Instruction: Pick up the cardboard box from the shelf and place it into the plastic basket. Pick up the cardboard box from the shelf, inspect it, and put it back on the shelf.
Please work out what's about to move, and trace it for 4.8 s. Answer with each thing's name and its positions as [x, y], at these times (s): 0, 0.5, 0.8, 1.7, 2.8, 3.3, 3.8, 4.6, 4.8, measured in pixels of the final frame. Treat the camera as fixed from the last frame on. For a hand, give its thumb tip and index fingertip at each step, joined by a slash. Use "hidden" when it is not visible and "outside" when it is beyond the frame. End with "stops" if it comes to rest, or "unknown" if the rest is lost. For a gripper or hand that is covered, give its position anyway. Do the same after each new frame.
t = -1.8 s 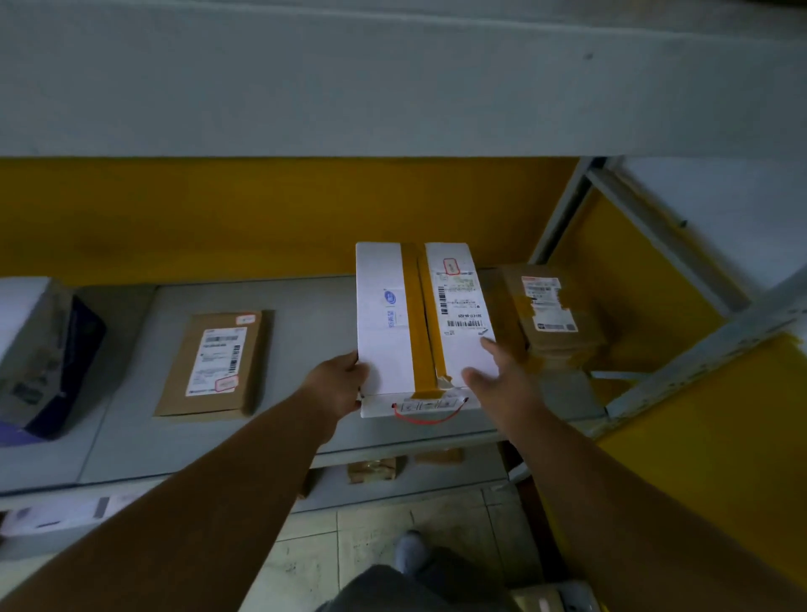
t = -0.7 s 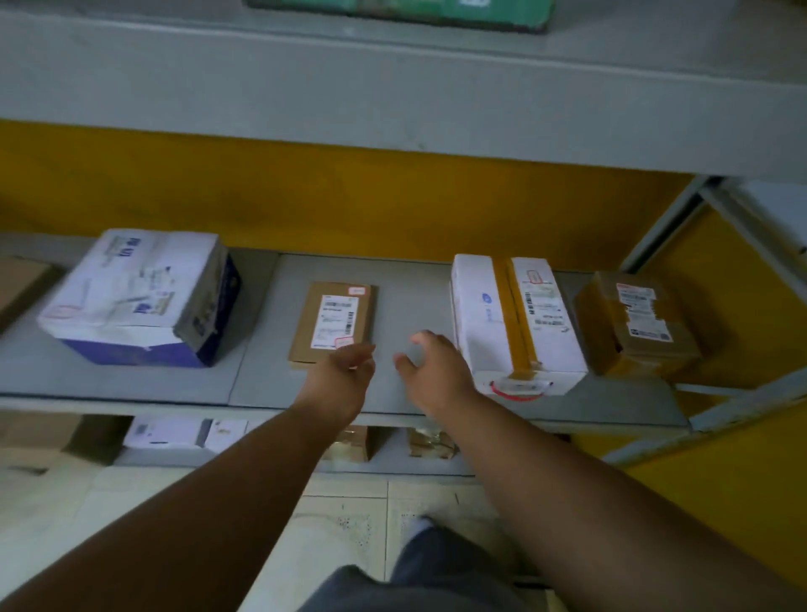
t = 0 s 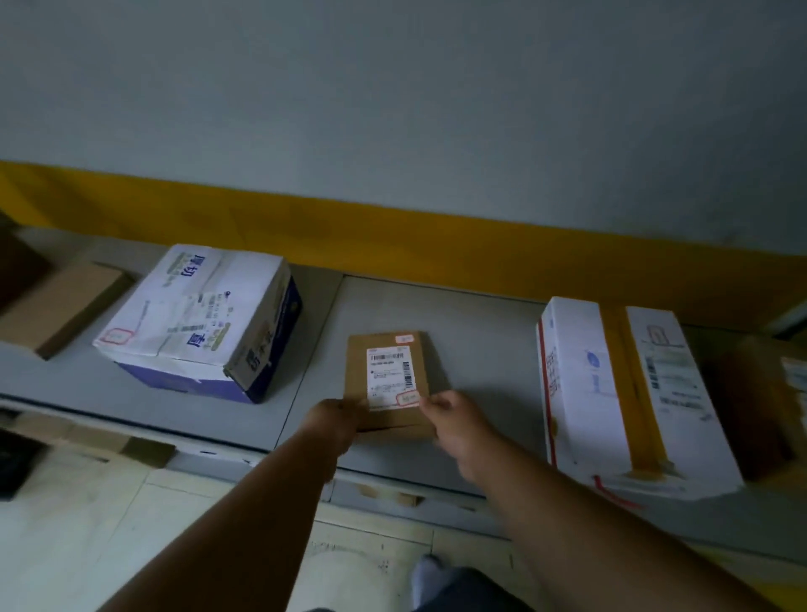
small flat brown box with label: [390, 381] [417, 473] outside outside outside outside hidden hidden hidden
left hand: [369, 400]/[355, 410] [333, 600]/[372, 522] outside outside outside outside outside outside outside
right hand: [414, 396]/[419, 405] [485, 534]/[462, 538] outside outside unknown

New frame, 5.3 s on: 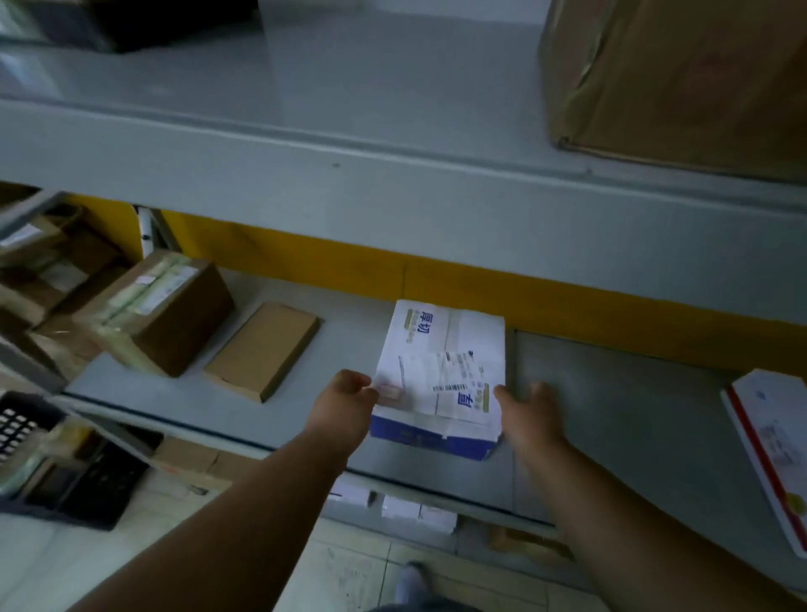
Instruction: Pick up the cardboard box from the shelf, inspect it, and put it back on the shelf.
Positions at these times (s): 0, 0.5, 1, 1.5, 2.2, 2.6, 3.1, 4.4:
white and blue carton: [441, 376] [412, 426] [376, 508] [433, 572] [346, 509] [283, 462] [304, 467] [379, 512]
left hand: [373, 385]/[373, 380] [358, 382]/[354, 409] [189, 507]/[219, 528] outside/[248, 569] [189, 598]/[186, 505] [165, 579]/[189, 517] [99, 501]/[138, 495] [250, 489]/[269, 513]
right hand: [500, 383]/[534, 379] [450, 421]/[459, 438] outside outside outside outside/[228, 585] [334, 562]/[325, 533] [458, 532]/[431, 555]

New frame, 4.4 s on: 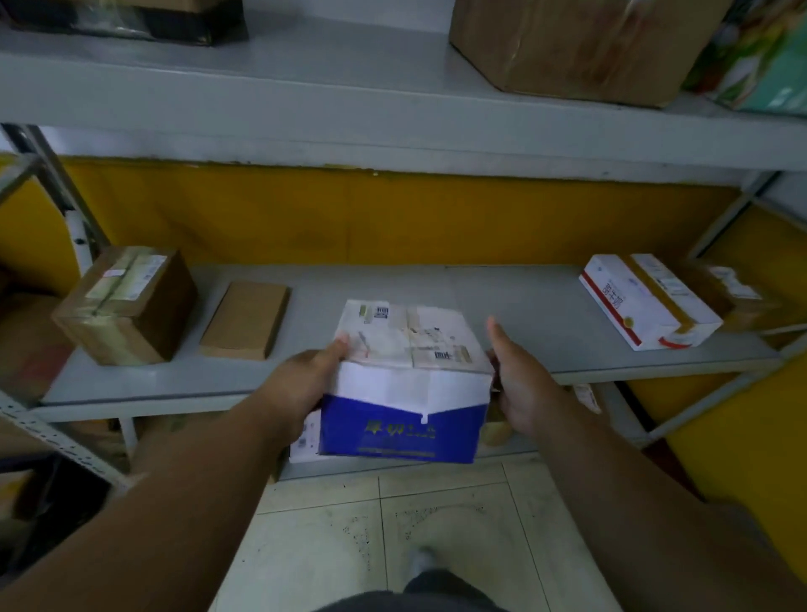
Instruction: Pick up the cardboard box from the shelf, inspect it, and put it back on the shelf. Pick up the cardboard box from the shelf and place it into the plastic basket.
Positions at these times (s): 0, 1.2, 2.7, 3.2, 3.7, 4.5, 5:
white and blue carton: [407, 376] [425, 297] stops
flat brown box with label: [246, 319] [246, 319] [247, 321] [242, 301] [325, 326] [280, 355] [308, 338]
left hand: [350, 336]/[355, 364] [401, 306]/[380, 291] [208, 339]/[198, 342] [181, 358]/[176, 315] [266, 380]/[250, 357] [268, 411]/[269, 386] [280, 398]/[299, 383]
right hand: [481, 316]/[462, 354] [448, 298]/[464, 281] [244, 333]/[263, 338] [249, 343]/[255, 316] [328, 382]/[341, 365] [323, 386]/[331, 364] [324, 353]/[351, 300]

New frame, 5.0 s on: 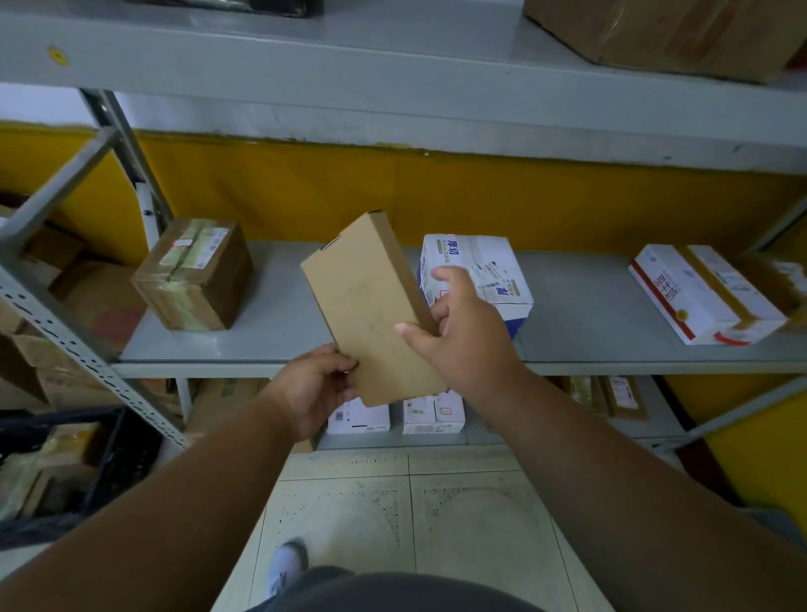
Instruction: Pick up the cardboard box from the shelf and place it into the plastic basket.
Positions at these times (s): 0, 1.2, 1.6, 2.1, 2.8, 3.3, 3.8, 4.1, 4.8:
flat brown box with label: [373, 309] [388, 346] [397, 342] [464, 280] outside outside outside outside outside
left hand: [350, 364]/[366, 352] [344, 316]/[351, 338] [349, 307]/[357, 329] [393, 290]/[399, 299] [764, 459]/[767, 439] outside outside outside outside
right hand: [401, 321]/[426, 272] [434, 318]/[429, 316] [448, 317]/[440, 307] [516, 285]/[579, 268] outside outside outside outside outside

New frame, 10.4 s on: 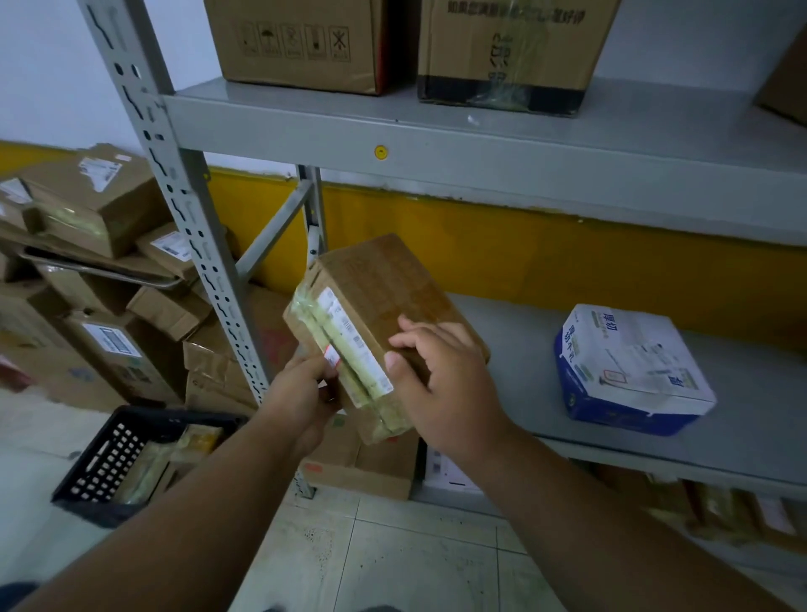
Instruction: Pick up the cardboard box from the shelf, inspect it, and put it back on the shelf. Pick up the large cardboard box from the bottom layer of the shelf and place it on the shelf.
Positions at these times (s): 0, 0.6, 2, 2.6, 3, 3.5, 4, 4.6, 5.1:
brown box with yellowish tape: [376, 334] [383, 374] [353, 309] [339, 302] [334, 293] [334, 318] hidden hidden hidden
large brown cardboard box with green print: [359, 461] [359, 461] [359, 461] [359, 461] [359, 461] [359, 461] [359, 461] [368, 420] [366, 479]
left hand: [332, 377]/[340, 353] [322, 350]/[339, 355] [319, 323]/[329, 317] [309, 306]/[315, 299] [307, 314]/[302, 299] [328, 451]/[329, 430] [329, 474]/[325, 461] [344, 443]/[325, 426] [336, 490]/[295, 487]
right hand: [394, 353]/[390, 345] [432, 314]/[415, 310] [355, 336]/[388, 296] [330, 325]/[356, 303] [326, 318]/[350, 300] [343, 458]/[356, 453] [350, 482]/[367, 475] [396, 450]/[421, 442] [402, 492]/[437, 503]

